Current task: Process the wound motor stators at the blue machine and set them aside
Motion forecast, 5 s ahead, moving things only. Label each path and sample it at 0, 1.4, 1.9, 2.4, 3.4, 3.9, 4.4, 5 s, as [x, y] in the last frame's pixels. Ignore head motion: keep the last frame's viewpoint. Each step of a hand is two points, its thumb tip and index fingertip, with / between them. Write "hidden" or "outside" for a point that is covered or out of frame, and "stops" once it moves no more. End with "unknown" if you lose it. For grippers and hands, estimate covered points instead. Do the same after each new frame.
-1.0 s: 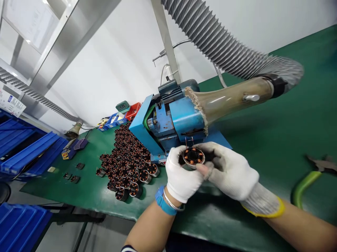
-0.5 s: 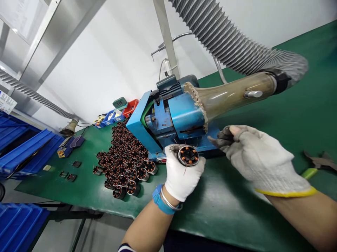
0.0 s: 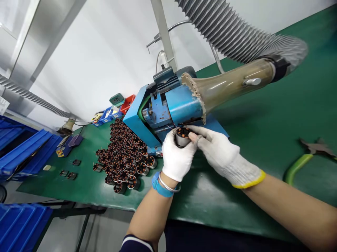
copper-wound motor stator: [182, 137] [93, 199] [67, 171] stops
copper-wound motor stator: [97, 167] [97, 167] [97, 172] [170, 167] [187, 132] [187, 131] [187, 155] [183, 156]
left hand: [196, 136]/[184, 130] [93, 193]/[91, 194] [93, 165]/[93, 165] [177, 176]/[163, 160] [191, 135]/[186, 129] [194, 136]/[187, 128] [200, 163]/[181, 146] [194, 160]/[176, 146]

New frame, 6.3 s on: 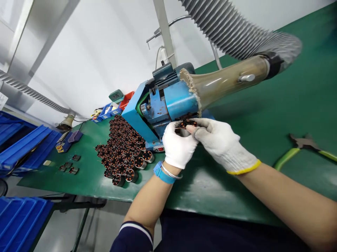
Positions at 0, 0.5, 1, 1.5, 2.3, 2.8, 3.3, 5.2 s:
copper-wound motor stator: [184, 127] [185, 126] [187, 143] [187, 141] [182, 130] [183, 128] [170, 154] hidden
copper-wound motor stator: [118, 181] [118, 181] [118, 181] [118, 181] [118, 181] [118, 181] [118, 181] [122, 186]
left hand: [197, 129]/[186, 126] [197, 127]/[186, 125] [205, 148]/[183, 139] [204, 142]/[185, 132] [195, 129]/[187, 124] [197, 129]/[188, 124] [166, 151]/[174, 148] [131, 191]/[126, 191]
right hand: [186, 129]/[185, 124] [186, 126]/[185, 123] [186, 147]/[186, 136] unknown

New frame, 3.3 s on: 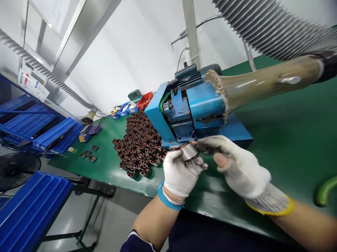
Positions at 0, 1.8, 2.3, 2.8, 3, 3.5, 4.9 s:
copper-wound motor stator: [132, 173] [141, 177] [206, 158] [219, 142] [214, 133] [211, 127] [204, 143]
left hand: [186, 148]/[193, 147] [145, 183]/[140, 182] [203, 155]/[190, 152] [237, 156]/[214, 136] [229, 137]/[212, 128] [222, 131]/[211, 122] [220, 149]/[204, 135]

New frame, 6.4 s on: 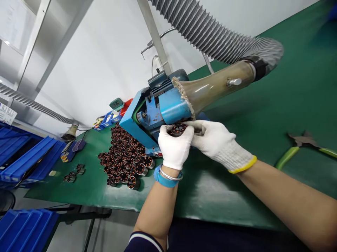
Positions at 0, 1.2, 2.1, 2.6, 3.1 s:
copper-wound motor stator: [178, 130] [182, 146] [181, 146] [178, 150] [181, 149]
left hand: [191, 126]/[180, 128] [193, 148]/[180, 143] [191, 146]/[179, 137] [189, 151]/[177, 144] [194, 148]/[176, 143]
right hand: [182, 138]/[180, 130] [187, 152]/[181, 138] [184, 151]/[181, 136] [183, 150]/[181, 142] [181, 146]/[182, 140]

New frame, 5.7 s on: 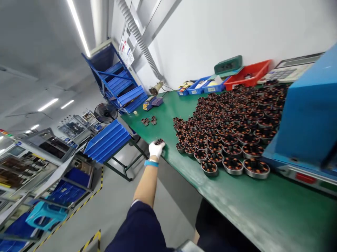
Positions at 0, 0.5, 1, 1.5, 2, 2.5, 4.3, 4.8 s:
copper-wound motor stator: [181, 147] [181, 150] outside outside hidden hidden outside hidden
left hand: [166, 139]/[164, 140] [184, 156]/[183, 151] outside unknown

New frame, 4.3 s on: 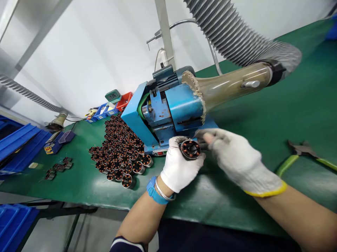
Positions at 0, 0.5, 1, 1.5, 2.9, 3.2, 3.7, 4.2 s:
copper-wound motor stator: [190, 150] [189, 142] [188, 129] [189, 129] [187, 149] [189, 142] [187, 132] [191, 130]
left hand: [202, 154]/[185, 140] [206, 148]/[187, 131] [209, 128]/[187, 128] [210, 125]/[187, 127] [205, 152]/[183, 139] [200, 145]/[184, 133] [194, 133]/[185, 126] [195, 132]/[190, 127]
right hand: [200, 134]/[202, 136] [186, 150]/[188, 134] [190, 133]/[187, 124] [193, 131]/[190, 124] [209, 128]/[206, 134] [183, 147]/[181, 133] [184, 132]/[179, 130] [187, 130]/[185, 130]

